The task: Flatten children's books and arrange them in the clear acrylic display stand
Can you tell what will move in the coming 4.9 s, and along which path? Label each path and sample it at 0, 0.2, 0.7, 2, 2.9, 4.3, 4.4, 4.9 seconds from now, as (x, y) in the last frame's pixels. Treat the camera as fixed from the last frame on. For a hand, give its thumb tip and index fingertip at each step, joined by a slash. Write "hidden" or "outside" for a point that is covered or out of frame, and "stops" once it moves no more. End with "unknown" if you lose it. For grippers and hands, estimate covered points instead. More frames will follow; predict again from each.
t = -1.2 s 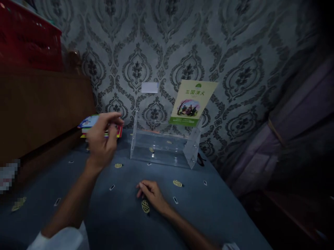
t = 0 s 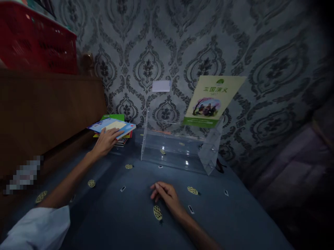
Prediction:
blue children's fairy tale book: (112, 128) (115, 145) (144, 213) (155, 201) (154, 201) (157, 202) stops
left hand: (117, 137)/(123, 132) (112, 164)/(122, 156) (132, 235)/(143, 218) (137, 175)/(140, 172) (137, 176)/(143, 170) (150, 179)/(154, 171) (154, 180)/(158, 172) (164, 183)/(168, 174)
right hand: (155, 183)/(150, 190) (160, 177)/(151, 179) (155, 188)/(154, 176) (147, 184)/(138, 175) (161, 183)/(159, 171) (166, 188)/(163, 176) stops

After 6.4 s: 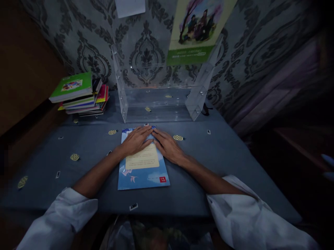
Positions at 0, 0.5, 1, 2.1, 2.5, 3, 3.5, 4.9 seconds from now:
blue children's fairy tale book: (142, 157) (142, 157) (142, 156) (141, 156) (141, 156) (141, 156) (141, 157) (148, 179)
left hand: (152, 140)/(154, 130) (152, 140)/(155, 130) (152, 140)/(154, 130) (128, 139)/(131, 131) (128, 139)/(132, 132) (128, 139)/(131, 132) (129, 139)/(131, 132) (134, 150)/(140, 144)
right hand: (154, 141)/(149, 133) (154, 141)/(149, 133) (153, 141)/(149, 133) (163, 183)/(156, 165) (163, 186)/(156, 166) (163, 185)/(156, 166) (163, 184)/(154, 167) (172, 183)/(160, 175)

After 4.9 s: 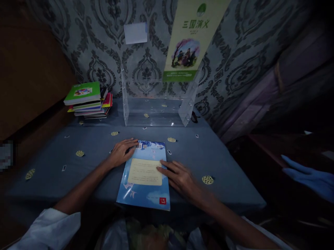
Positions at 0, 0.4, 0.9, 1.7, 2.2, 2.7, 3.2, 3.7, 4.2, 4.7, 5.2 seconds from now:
blue children's fairy tale book: (146, 172) (154, 151) (154, 142) (151, 154) (152, 154) (152, 154) (153, 154) (152, 155) (151, 154) (152, 152) (153, 150)
left hand: (135, 147)/(140, 144) (129, 138)/(140, 146) (138, 144)/(134, 130) (136, 140)/(137, 134) (141, 138)/(143, 133) (157, 138)/(162, 133) (161, 137)/(166, 132) (161, 137)/(168, 135) (160, 138)/(167, 134) (163, 146)/(171, 144) (169, 179)/(180, 176)
right hand: (166, 175)/(157, 169) (176, 155)/(169, 154) (166, 129)/(172, 139) (165, 140)/(164, 139) (163, 141)/(159, 138) (167, 138)/(162, 137) (169, 138)/(163, 137) (170, 138)/(164, 130) (169, 138)/(162, 130) (167, 138)/(161, 134) (163, 140)/(159, 136)

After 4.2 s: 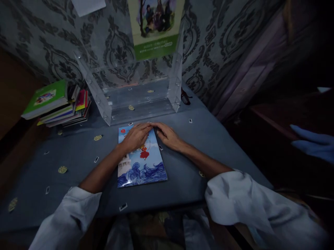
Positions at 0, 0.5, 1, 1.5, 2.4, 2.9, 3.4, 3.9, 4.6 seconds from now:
left hand: (147, 133)/(155, 127) (151, 143)/(159, 139) (160, 183)/(171, 176) (152, 163)/(160, 155) (119, 158)/(123, 150) (117, 194)/(125, 183) stops
right hand: (157, 132)/(148, 124) (155, 131)/(148, 128) (150, 135)/(147, 131) (151, 136)/(147, 130) (144, 145)/(140, 137) (134, 177)/(124, 170) (121, 157)/(114, 150) (141, 139)/(139, 129) (138, 186)/(122, 180)

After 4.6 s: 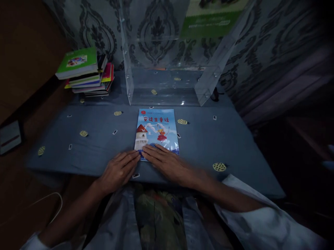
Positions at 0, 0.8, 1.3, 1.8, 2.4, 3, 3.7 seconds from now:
blue children's fairy tale book: (157, 133) (157, 133) (157, 134) (156, 128) (156, 125) (156, 128) (157, 129)
left hand: (135, 164)/(145, 156) (170, 179)/(174, 165) (142, 168)/(151, 161) (140, 154)/(148, 152) (145, 143)/(147, 141) (147, 113)/(148, 107) (145, 113)/(148, 107)
right hand: (152, 163)/(139, 154) (183, 170)/(172, 158) (185, 168)/(175, 160) (182, 155)/(171, 152) (177, 149)/(170, 146) (155, 124)/(151, 117) (168, 111)/(164, 106)

